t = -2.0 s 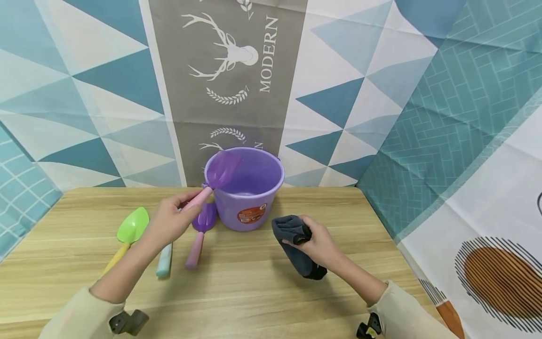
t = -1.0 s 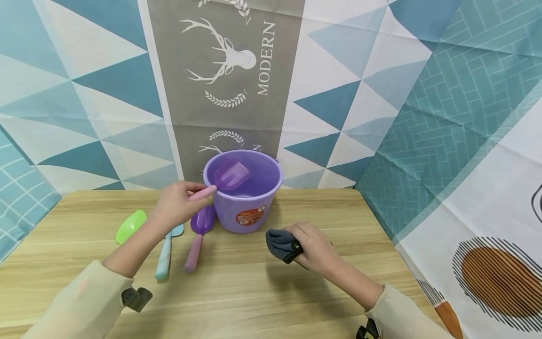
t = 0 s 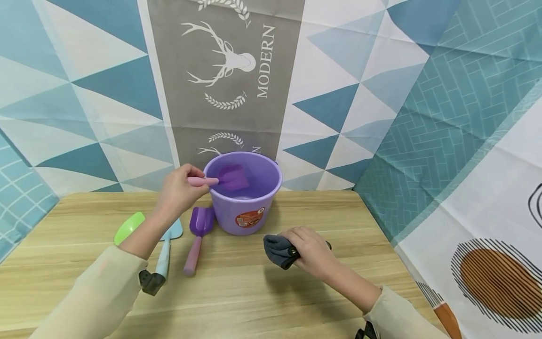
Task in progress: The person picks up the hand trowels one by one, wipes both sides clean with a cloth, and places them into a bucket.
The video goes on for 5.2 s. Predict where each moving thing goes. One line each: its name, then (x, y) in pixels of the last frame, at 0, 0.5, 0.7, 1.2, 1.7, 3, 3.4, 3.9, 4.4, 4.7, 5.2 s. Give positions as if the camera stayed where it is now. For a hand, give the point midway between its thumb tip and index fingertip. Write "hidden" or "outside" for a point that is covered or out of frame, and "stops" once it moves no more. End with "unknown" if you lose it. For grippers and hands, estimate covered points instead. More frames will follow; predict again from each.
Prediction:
left hand: (197, 183) (197, 177) (199, 175) (201, 170) (203, 166) (207, 164) (207, 167) (206, 170) (202, 171) (188, 177) (159, 192)

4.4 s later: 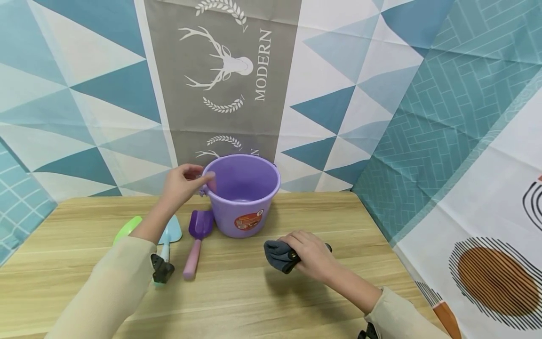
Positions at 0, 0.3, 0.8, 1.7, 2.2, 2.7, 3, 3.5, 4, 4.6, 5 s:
green trowel with yellow handle: (123, 234) (123, 234) (123, 234) (123, 234) (123, 234) (123, 234) (123, 234) (123, 234) (133, 253) (131, 257) (129, 257)
left hand: (200, 173) (186, 179) (158, 195) (120, 233) (107, 250) (103, 259) (104, 262) (107, 262) (111, 265) (107, 264) (104, 262)

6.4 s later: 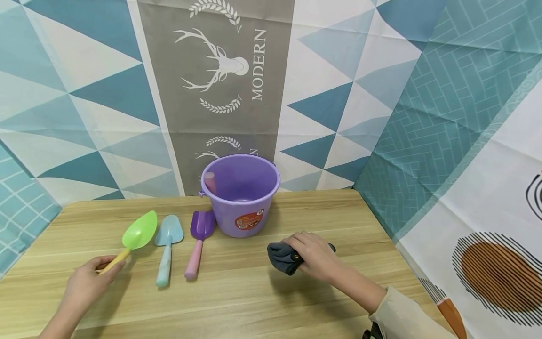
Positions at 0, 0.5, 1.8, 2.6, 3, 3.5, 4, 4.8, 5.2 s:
green trowel with yellow handle: (128, 250) (131, 250) (156, 256) (173, 262) (182, 263) (195, 264) (207, 264) (221, 266) (225, 263)
dark gray cloth: (288, 256) (288, 257) (283, 257) (279, 257) (274, 256) (270, 255) (266, 256) (257, 257) (260, 256)
left hand: (109, 261) (111, 263) (138, 270) (155, 275) (163, 277) (179, 278) (188, 277) (204, 277) (208, 274)
right hand: (283, 253) (283, 253) (276, 254) (273, 253) (267, 251) (263, 251) (258, 250) (242, 250) (237, 256)

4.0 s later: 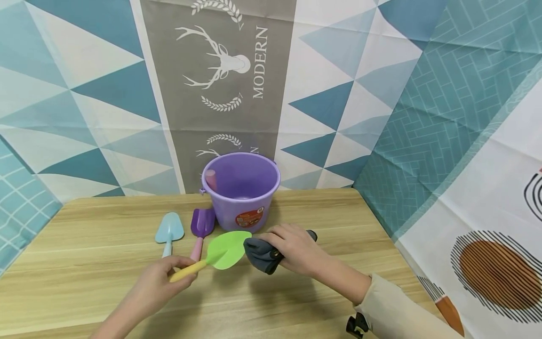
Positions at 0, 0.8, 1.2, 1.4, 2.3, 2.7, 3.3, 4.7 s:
green trowel with yellow handle: (207, 261) (222, 263) (226, 260) (228, 258) (226, 259) (230, 255) (230, 254) (235, 252)
dark gray cloth: (267, 253) (257, 254) (261, 253) (263, 252) (277, 244) (267, 246) (279, 243) (274, 243)
left hand: (189, 274) (204, 273) (209, 270) (210, 269) (209, 272) (213, 267) (213, 268) (218, 264)
right hand: (259, 247) (243, 247) (238, 253) (240, 257) (254, 249) (241, 250) (254, 244) (247, 242)

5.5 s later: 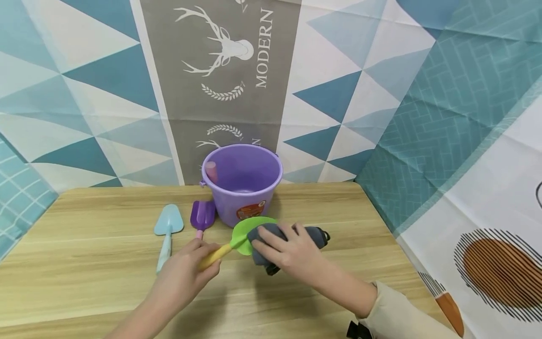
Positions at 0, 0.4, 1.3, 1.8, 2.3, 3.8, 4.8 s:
green trowel with yellow handle: (231, 245) (237, 242) (236, 248) (223, 244) (233, 238) (237, 229) (249, 239)
dark gray cloth: (282, 245) (278, 250) (279, 244) (295, 231) (292, 232) (279, 241) (298, 222)
left hand: (213, 258) (217, 256) (216, 260) (204, 258) (216, 253) (223, 246) (234, 254)
right hand: (254, 244) (252, 251) (250, 244) (282, 229) (282, 213) (271, 224) (290, 209)

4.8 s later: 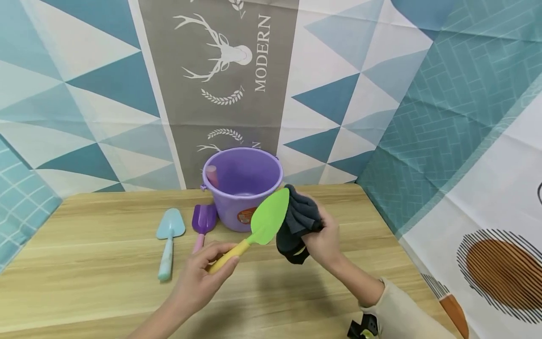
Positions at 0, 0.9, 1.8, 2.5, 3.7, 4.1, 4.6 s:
green trowel with yellow handle: (249, 241) (254, 246) (248, 243) (237, 229) (219, 206) (221, 203) (217, 194)
dark gray cloth: (297, 224) (301, 227) (290, 229) (280, 233) (279, 251) (282, 256) (282, 257)
left hand: (234, 256) (235, 261) (229, 257) (223, 247) (203, 225) (204, 217) (198, 206)
right hand: (290, 211) (294, 210) (285, 213) (273, 219) (265, 250) (265, 257) (266, 260)

